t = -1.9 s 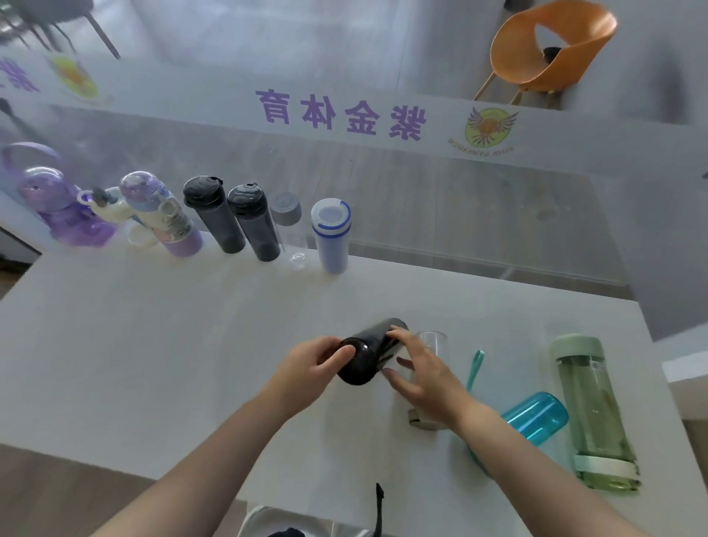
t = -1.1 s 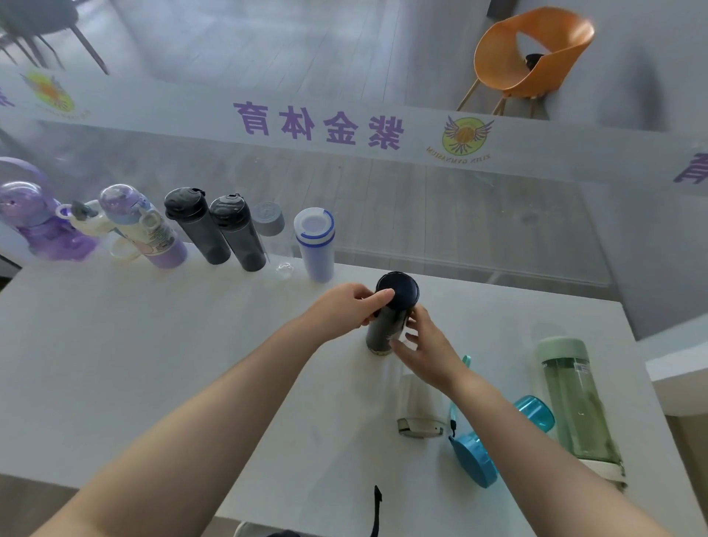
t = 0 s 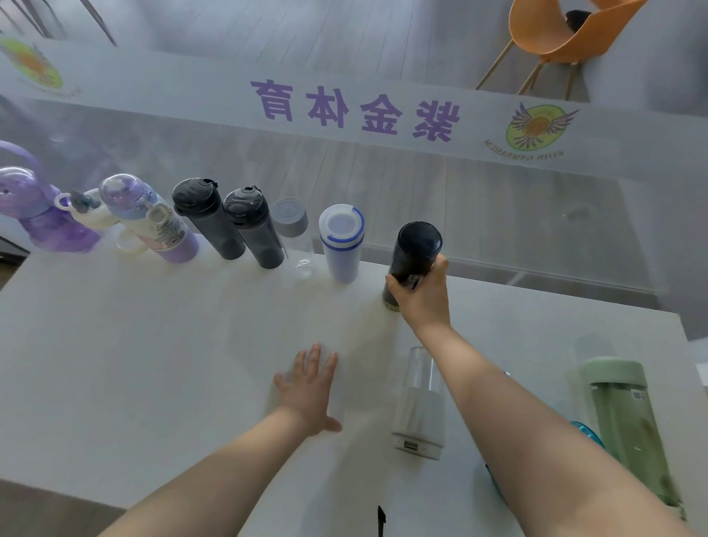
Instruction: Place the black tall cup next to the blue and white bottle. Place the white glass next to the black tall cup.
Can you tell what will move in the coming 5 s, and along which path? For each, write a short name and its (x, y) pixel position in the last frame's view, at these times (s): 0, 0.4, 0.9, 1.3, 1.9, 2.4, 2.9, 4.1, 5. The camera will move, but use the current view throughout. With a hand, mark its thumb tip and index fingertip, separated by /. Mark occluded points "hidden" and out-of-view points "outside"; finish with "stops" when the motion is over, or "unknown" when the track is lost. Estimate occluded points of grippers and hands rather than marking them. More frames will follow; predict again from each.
tall black thermos cup: (412, 264) (398, 238) stops
clear glass with white lid: (420, 403) (420, 403) (420, 403) (420, 403) (420, 403) (420, 403) (428, 404) (475, 381) (450, 262)
right hand: (387, 278)/(420, 258) (375, 251)/(407, 233) (375, 260)/(413, 240) (381, 253)/(409, 227) (400, 281)/(431, 257) (464, 433)/(418, 393) (436, 440)/(415, 387) (446, 400)/(492, 377) (428, 276)/(458, 261)

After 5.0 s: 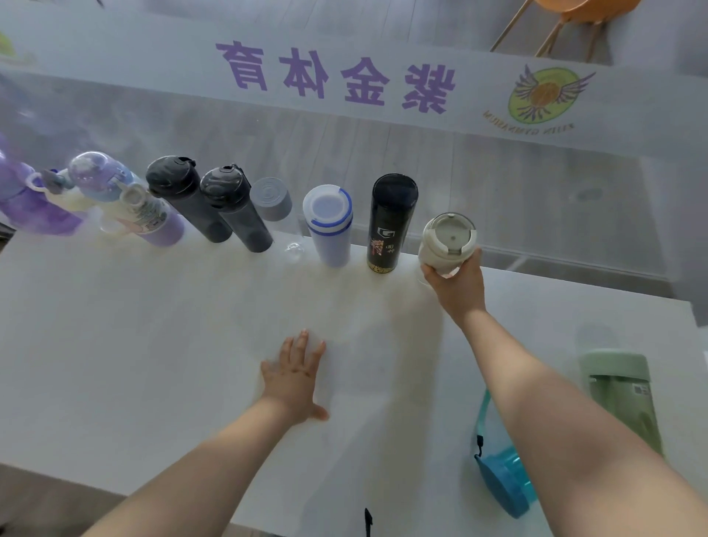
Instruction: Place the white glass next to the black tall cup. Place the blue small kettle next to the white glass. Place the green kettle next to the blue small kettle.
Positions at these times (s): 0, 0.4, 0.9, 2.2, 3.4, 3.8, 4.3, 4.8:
small blue bottle with strap: (515, 476) (515, 476) (515, 476) (594, 473) (511, 268) (503, 262) (497, 265) (497, 265)
left hand: (326, 413)/(317, 340) (327, 411)/(318, 338) (349, 414)/(345, 361) (440, 481)/(411, 395) stops
right hand: (422, 262)/(455, 246) (434, 301)/(476, 271) (541, 448)/(519, 409) (550, 479)/(572, 429) (479, 284)/(514, 268) (477, 292)/(509, 264) (592, 392)/(572, 372) (697, 483)/(619, 442)

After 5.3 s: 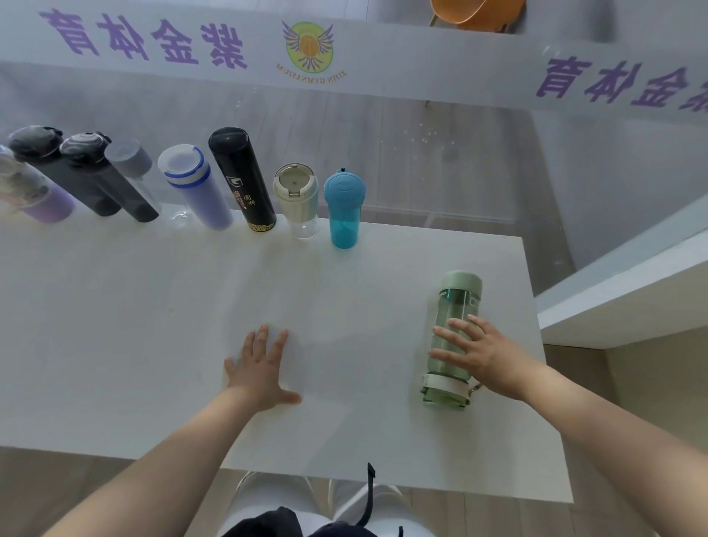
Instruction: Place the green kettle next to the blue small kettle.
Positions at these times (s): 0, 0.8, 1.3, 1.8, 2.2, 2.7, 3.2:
large green water bottle: (452, 339) (430, 325) (429, 318) (437, 330) (425, 289) (413, 223) (410, 206)
left hand: (300, 395)/(281, 328) (420, 342)/(402, 301) (429, 329)/(463, 281) (445, 355)/(480, 318) (397, 318)/(407, 247) (316, 367)/(307, 311) (317, 366)/(306, 309)
right hand: (477, 362)/(427, 346) (413, 353)/(438, 311) (409, 349)/(443, 308) (409, 350)/(436, 306) (403, 314)/(436, 280) (395, 248)/(422, 217) (389, 227)/(421, 201)

